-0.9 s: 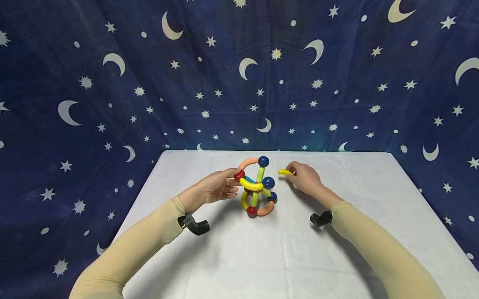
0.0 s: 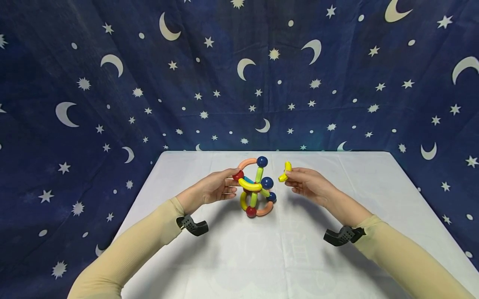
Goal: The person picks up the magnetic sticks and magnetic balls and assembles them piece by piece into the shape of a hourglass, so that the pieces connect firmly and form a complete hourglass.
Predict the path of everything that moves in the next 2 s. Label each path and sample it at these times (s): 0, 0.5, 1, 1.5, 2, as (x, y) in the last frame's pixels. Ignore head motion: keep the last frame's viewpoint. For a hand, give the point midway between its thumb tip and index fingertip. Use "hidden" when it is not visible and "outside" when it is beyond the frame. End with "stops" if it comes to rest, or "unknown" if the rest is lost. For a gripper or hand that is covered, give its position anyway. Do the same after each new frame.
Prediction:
yellow curved magnetic stick: (287, 172) (284, 176) (278, 174) (274, 172) (272, 173)
right hand: (287, 174) (284, 178) (278, 174) (274, 172) (273, 173)

